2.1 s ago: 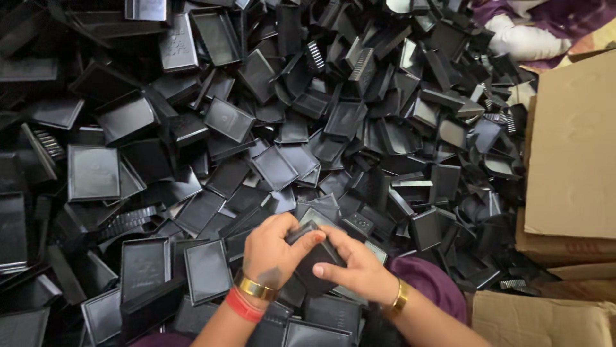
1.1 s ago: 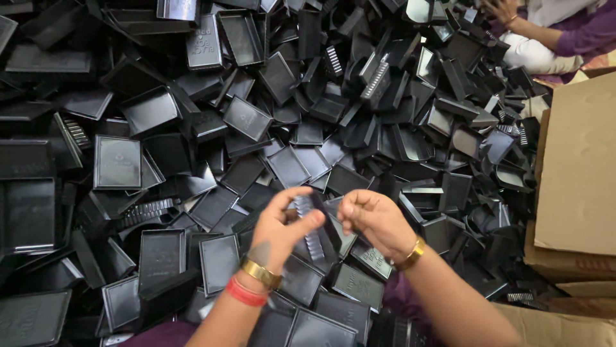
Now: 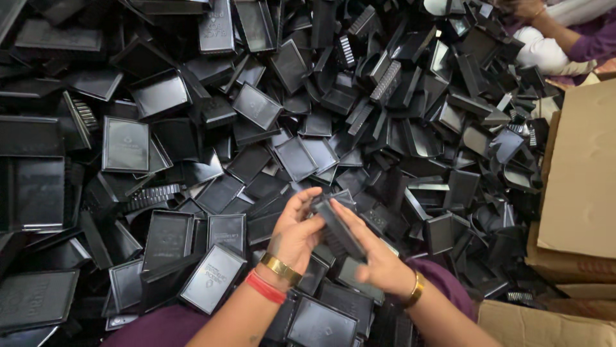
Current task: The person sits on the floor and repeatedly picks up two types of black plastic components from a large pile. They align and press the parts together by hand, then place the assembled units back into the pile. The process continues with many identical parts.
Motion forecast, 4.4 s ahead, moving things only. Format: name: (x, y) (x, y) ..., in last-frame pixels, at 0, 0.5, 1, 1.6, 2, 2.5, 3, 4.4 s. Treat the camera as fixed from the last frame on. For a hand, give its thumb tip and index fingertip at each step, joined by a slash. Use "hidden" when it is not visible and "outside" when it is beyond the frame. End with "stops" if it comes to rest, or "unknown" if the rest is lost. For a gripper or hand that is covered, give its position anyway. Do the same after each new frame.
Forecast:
black plastic case half: hidden hidden hidden (388, 186) (323, 235) (306, 229) (324, 226) hidden
black plastic case lid: hidden hidden hidden hidden hidden (366, 182) (341, 240) hidden
left hand: (325, 216)/(320, 189) (335, 232)/(323, 186) (333, 238)/(322, 195) (347, 270)/(346, 251) (343, 240)/(328, 198) (286, 206)/(297, 195) (338, 241)/(312, 190) (307, 205)/(285, 180)
right hand: (356, 270)/(339, 214) (348, 235)/(343, 209) (343, 249)/(334, 215) (383, 191)/(400, 176) (346, 227)/(340, 221) (359, 193)/(370, 166) (347, 222)/(337, 198) (340, 202)/(336, 213)

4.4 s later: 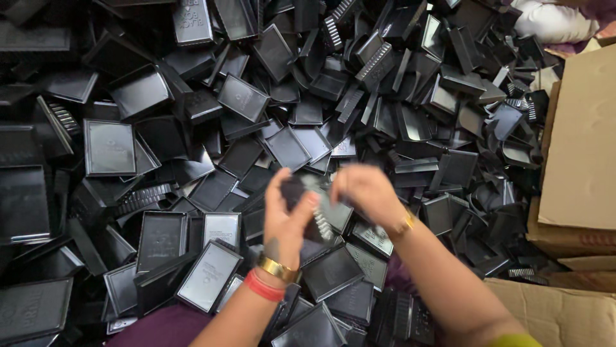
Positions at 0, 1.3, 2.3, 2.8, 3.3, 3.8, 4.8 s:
black ribbed case half: (308, 206) (334, 202) (340, 256) hidden hidden hidden hidden
black plastic case lid: hidden (353, 224) (351, 267) hidden hidden hidden hidden
black plastic case half: hidden hidden hidden (360, 157) (294, 192) (335, 203) (323, 223)
black plastic case lid: hidden hidden hidden hidden (342, 122) (352, 203) (334, 217)
left hand: (307, 194)/(284, 169) (340, 229)/(332, 175) (349, 240)/(337, 234) (340, 229)/(335, 177) (288, 183)/(295, 171) (336, 211)/(318, 165) (333, 211)/(308, 195)
right hand: (342, 188)/(339, 199) (359, 230)/(359, 201) (407, 221)/(379, 217) (372, 171)/(377, 171) (355, 111)/(348, 102) (357, 230)/(356, 184) (340, 250)/(332, 216)

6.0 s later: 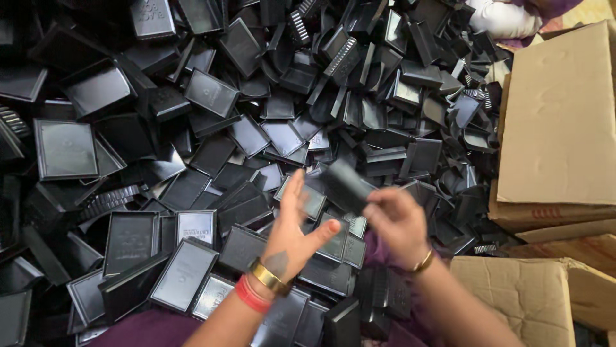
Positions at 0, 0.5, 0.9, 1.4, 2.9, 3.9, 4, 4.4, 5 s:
black plastic case lid: (346, 188) (274, 203) (307, 208) (314, 213) hidden hidden hidden hidden hidden
black ribbed case half: hidden (348, 135) (334, 204) (334, 196) hidden hidden hidden hidden hidden
black ribbed case half: hidden hidden hidden hidden (404, 136) (285, 196) (288, 200) (285, 198) (311, 202)
left hand: (333, 221)/(302, 175) (253, 177)/(263, 172) (304, 196)/(314, 181) (311, 200)/(303, 169) (324, 212)/(313, 194) (282, 181)/(284, 160) (283, 179)/(285, 161) (270, 174)/(278, 174) (314, 205)/(307, 169)
right hand: (368, 210)/(372, 197) (353, 142)/(357, 134) (346, 192)/(337, 164) (339, 205)/(329, 177) (394, 144)/(398, 140) (351, 182)/(335, 162) (350, 184)/(330, 164) (350, 176)/(340, 169) (334, 222)/(331, 194)

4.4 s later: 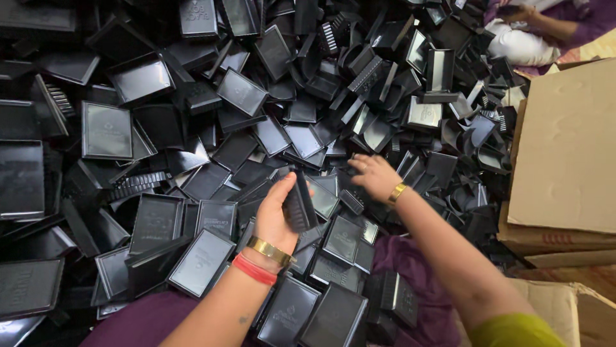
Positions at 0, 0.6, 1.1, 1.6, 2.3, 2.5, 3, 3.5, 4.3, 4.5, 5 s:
black ribbed case half: (300, 200) (326, 206) (328, 204) (326, 202) (352, 296) hidden hidden hidden hidden hidden hidden
black plastic case lid: hidden (337, 206) (341, 212) (341, 209) (357, 303) hidden hidden hidden hidden hidden hidden
black plastic case half: hidden hidden hidden hidden (406, 160) (416, 153) (314, 213) (313, 210) (322, 208) (326, 206) (327, 225)
black plastic case lid: hidden hidden hidden hidden hidden hidden hidden (344, 200) (353, 200) (340, 213) (331, 230)
left hand: (289, 176)/(296, 177) (330, 209)/(325, 175) (338, 223)/(324, 169) (340, 222)/(323, 168) (368, 293)/(349, 267) (364, 259)/(354, 210) (298, 190)/(312, 180) (299, 192)/(308, 176) (321, 202)/(312, 172) (333, 219)/(321, 176) (322, 202)/(305, 210)
right hand: (362, 186)/(353, 178) (346, 227)/(346, 200) (355, 223)/(349, 200) (359, 220)/(350, 199) (387, 158)/(403, 152) (401, 154)/(405, 159) (385, 151)/(387, 131) (361, 198)/(356, 179) (360, 215)/(355, 184) (352, 221)/(343, 196) (341, 227)/(334, 205)

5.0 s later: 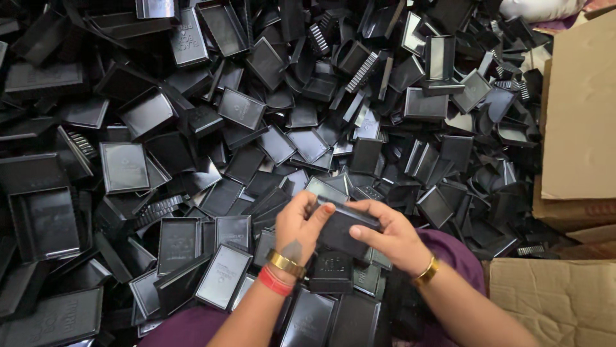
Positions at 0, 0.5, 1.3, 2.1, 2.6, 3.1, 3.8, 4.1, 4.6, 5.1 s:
black plastic case lid: hidden (358, 113) (305, 204) (330, 209) (333, 211) (357, 238) (403, 250) (396, 272) (382, 313) hidden
black ribbed case half: (362, 73) (362, 73) hidden (344, 208) (335, 211) (385, 264) (456, 288) (440, 303) outside hidden
bunch of black plastic cases: hidden hidden hidden hidden hidden hidden (240, 283) (235, 331) (261, 324) (369, 295)
left hand: (333, 204)/(319, 213) (353, 227)/(346, 213) (289, 179)/(299, 182) (326, 201)/(320, 178) (337, 190)/(321, 180) (365, 249)/(345, 224) (243, 275)/(204, 245) (245, 330)/(231, 291) (276, 327)/(247, 260) (385, 330)/(336, 233)
right hand: (355, 227)/(346, 206) (351, 107)/(353, 120) (363, 84)/(357, 71) (349, 210)/(344, 174) (346, 230)/(343, 200) (383, 269)/(379, 228) (427, 261)/(410, 252) (408, 275)/(404, 266) (407, 338)/(382, 284) outside/(452, 271)

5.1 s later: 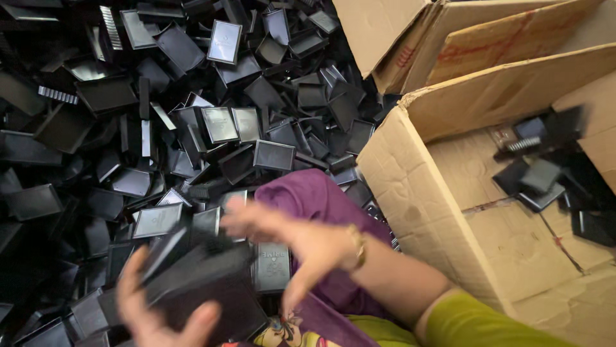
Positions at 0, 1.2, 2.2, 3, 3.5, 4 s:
bunch of black plastic cases: hidden hidden (243, 182) (210, 198) hidden hidden
bunch of black plastic cases: hidden hidden (192, 251) (210, 237) (170, 267) (276, 190)
left hand: (216, 300)/(137, 252) (247, 334)/(211, 296) (264, 266)/(202, 239) (218, 233)/(185, 231) (169, 264)/(151, 253) (247, 246)/(198, 216)
right hand: (302, 292)/(236, 216) (324, 260)/(302, 239) (241, 179)/(242, 181) (200, 209)/(208, 191) (388, 137)/(348, 117) (300, 194)/(284, 173)

